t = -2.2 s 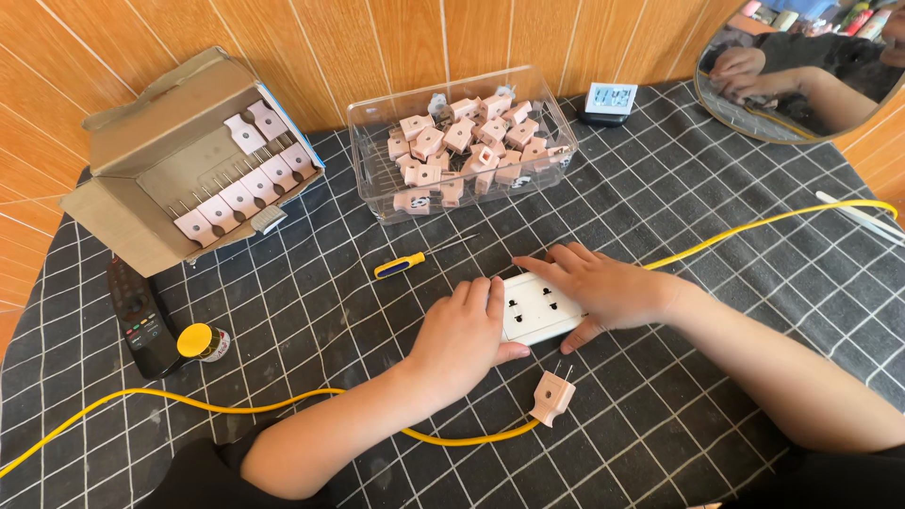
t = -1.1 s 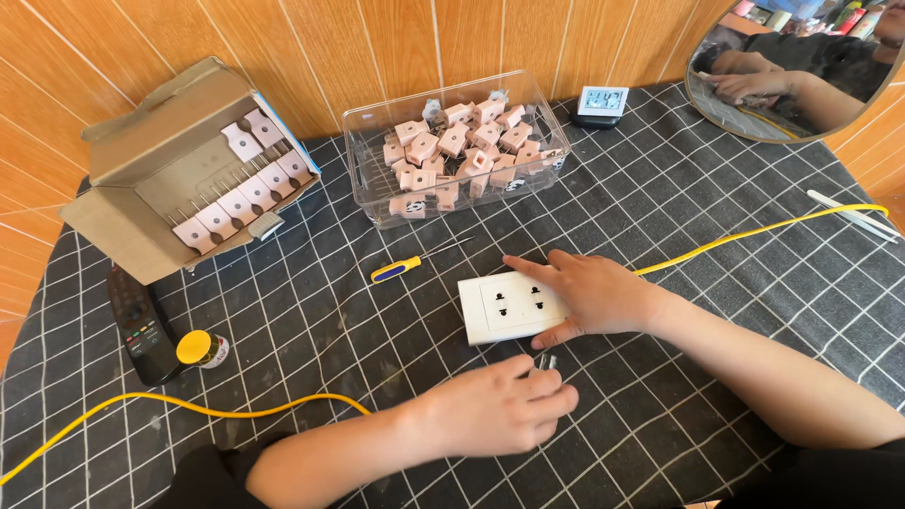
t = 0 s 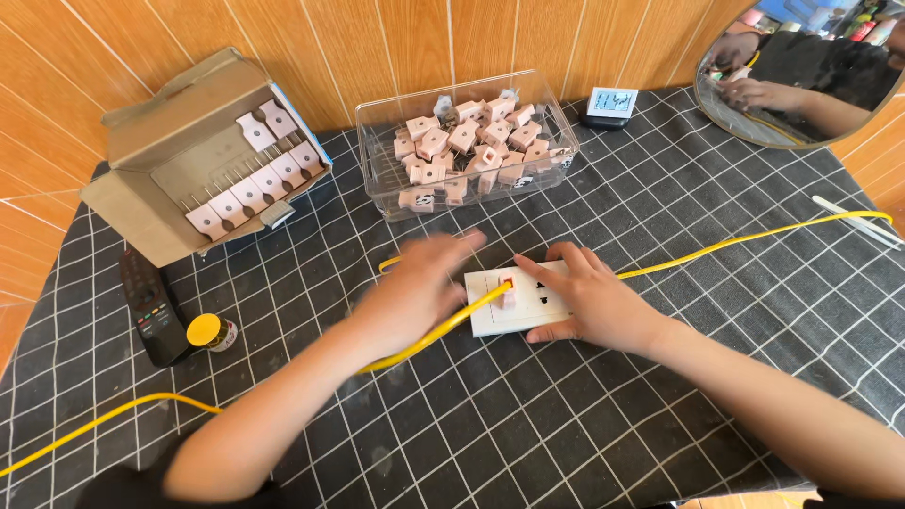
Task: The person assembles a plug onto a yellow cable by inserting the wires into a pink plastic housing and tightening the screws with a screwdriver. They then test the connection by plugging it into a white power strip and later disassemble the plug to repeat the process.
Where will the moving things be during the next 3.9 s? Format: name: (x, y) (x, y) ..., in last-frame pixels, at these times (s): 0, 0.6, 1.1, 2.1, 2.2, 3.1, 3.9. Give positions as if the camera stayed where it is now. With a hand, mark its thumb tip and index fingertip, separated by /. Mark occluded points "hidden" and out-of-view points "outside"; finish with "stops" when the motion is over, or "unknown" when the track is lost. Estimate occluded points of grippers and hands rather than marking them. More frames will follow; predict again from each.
left hand: (459, 294)/(481, 239) (490, 356)/(460, 279) (487, 349)/(473, 295) (489, 346)/(482, 300) (489, 345)/(480, 285) (489, 345)/(472, 278) (489, 345)/(483, 299)
right hand: (523, 346)/(519, 260) (518, 352)/(518, 255) (528, 353)/(515, 266) (533, 352)/(515, 282) (533, 352)/(515, 282) (534, 352)/(522, 271) (535, 350)/(514, 284)

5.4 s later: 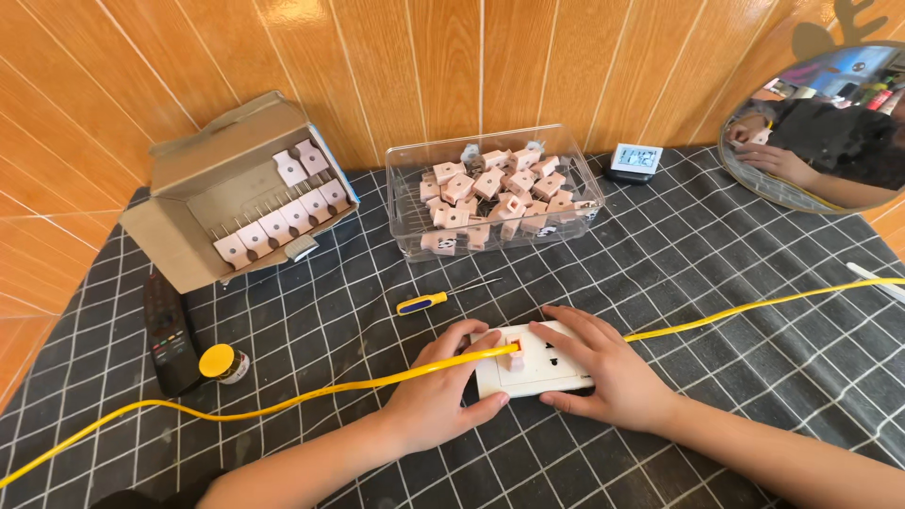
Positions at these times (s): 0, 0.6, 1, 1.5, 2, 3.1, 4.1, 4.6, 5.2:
left hand: (501, 397)/(502, 336) (503, 399)/(489, 317) (502, 397)/(495, 321) (502, 399)/(497, 325) (502, 398)/(498, 324) (502, 399)/(492, 321) (502, 399)/(490, 319) (502, 398)/(498, 328) (502, 399)/(505, 344)
right hand: (541, 400)/(533, 328) (550, 403)/(550, 307) (549, 402)/(543, 314) (550, 399)/(539, 320) (559, 392)/(546, 312) (558, 392)/(545, 314) (559, 391)/(546, 313) (559, 391)/(541, 319) (559, 392)/(536, 328)

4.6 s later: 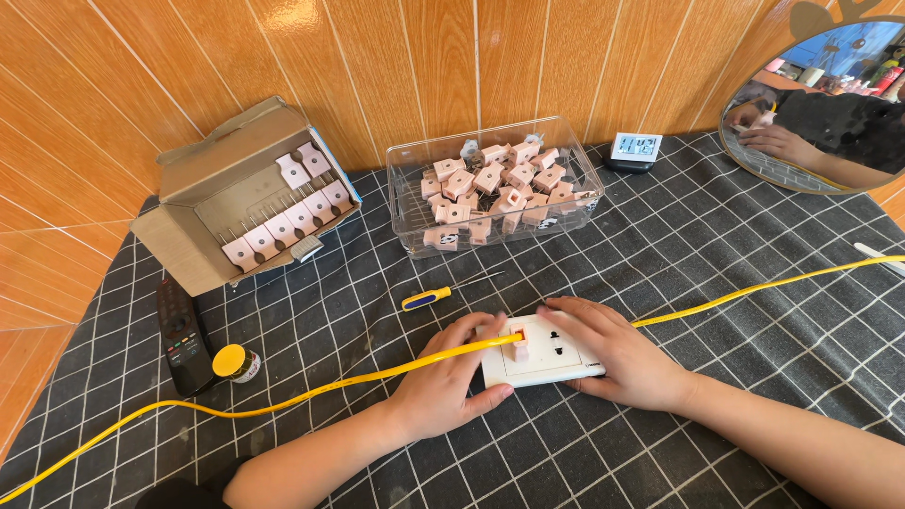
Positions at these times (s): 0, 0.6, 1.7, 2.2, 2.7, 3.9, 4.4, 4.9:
right hand: (564, 380)/(544, 309) (565, 381)/(539, 318) (567, 381)/(550, 302) (566, 379)/(549, 303) (566, 380)/(549, 303) (564, 381)/(540, 317) (566, 381)/(540, 317) (521, 383)/(518, 322)

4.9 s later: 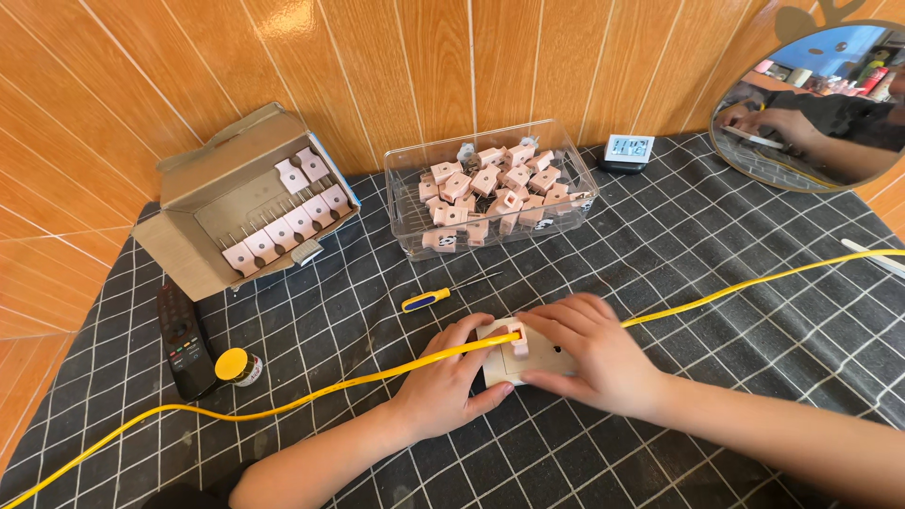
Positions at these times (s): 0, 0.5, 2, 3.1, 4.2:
pink plug with yellow cable: (518, 341) (545, 319) (559, 330) stops
left hand: (508, 386)/(507, 331) (511, 388)/(505, 334) (511, 388)/(503, 323) stops
right hand: (521, 381)/(517, 321) (549, 326)/(531, 308) (549, 381)/(541, 306) (549, 382)/(541, 302) (549, 383)/(549, 290)

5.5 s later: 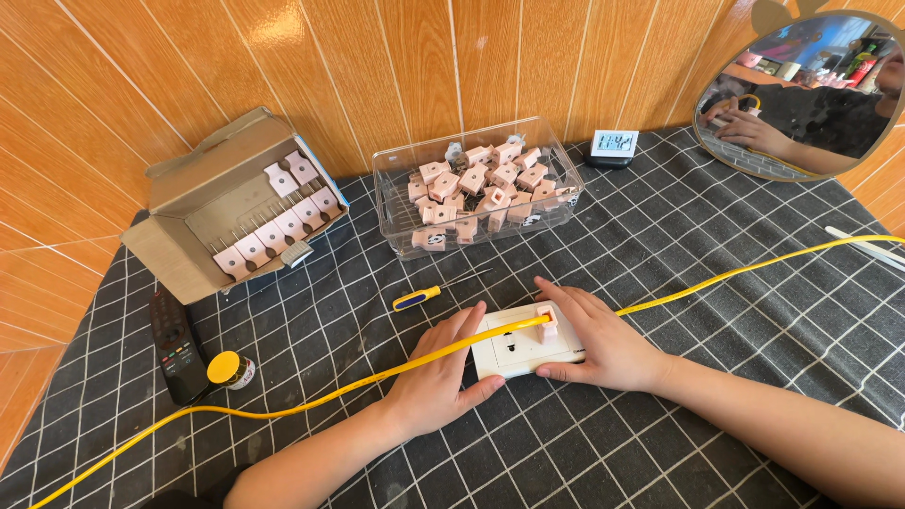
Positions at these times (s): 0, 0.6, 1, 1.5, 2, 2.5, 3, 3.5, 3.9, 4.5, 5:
left hand: (500, 380)/(481, 306) (500, 379)/(489, 310) (500, 378)/(483, 307) (500, 379)/(486, 307) (499, 379)/(492, 318) (499, 378)/(493, 319) (500, 379)/(491, 311) (500, 380)/(492, 311) stops
right hand: (539, 375)/(538, 281) (539, 377)/(538, 282) (538, 374)/(532, 293) (539, 376)/(534, 288) (538, 375)/(534, 288) (539, 373)/(528, 300) (540, 374)/(531, 296) (539, 374)/(530, 298) stops

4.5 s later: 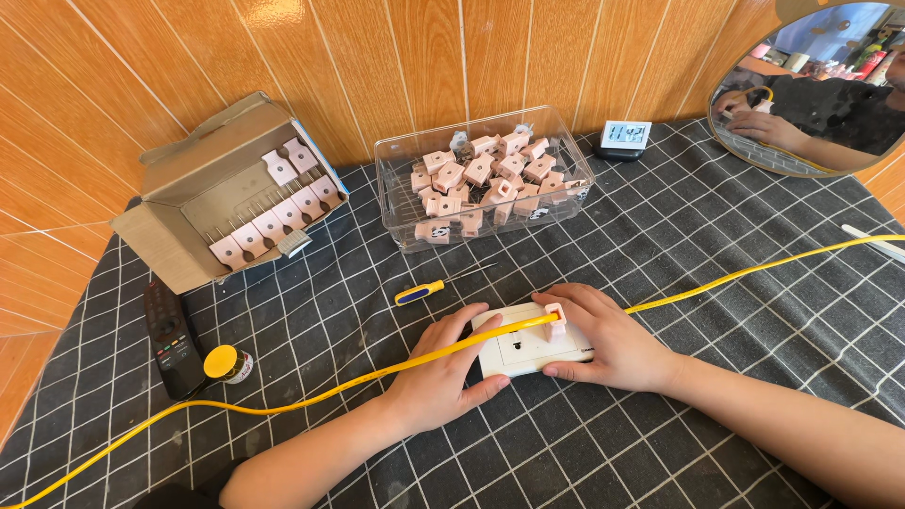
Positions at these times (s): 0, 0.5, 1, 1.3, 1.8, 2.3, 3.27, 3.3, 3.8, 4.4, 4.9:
right hand: (545, 372)/(534, 299) (545, 373)/(534, 300) (545, 373)/(534, 299) (545, 375)/(546, 276) (545, 376)/(545, 276) (545, 373)/(538, 291) (545, 374)/(540, 288) (545, 375)/(543, 283) (546, 376)/(546, 277) stops

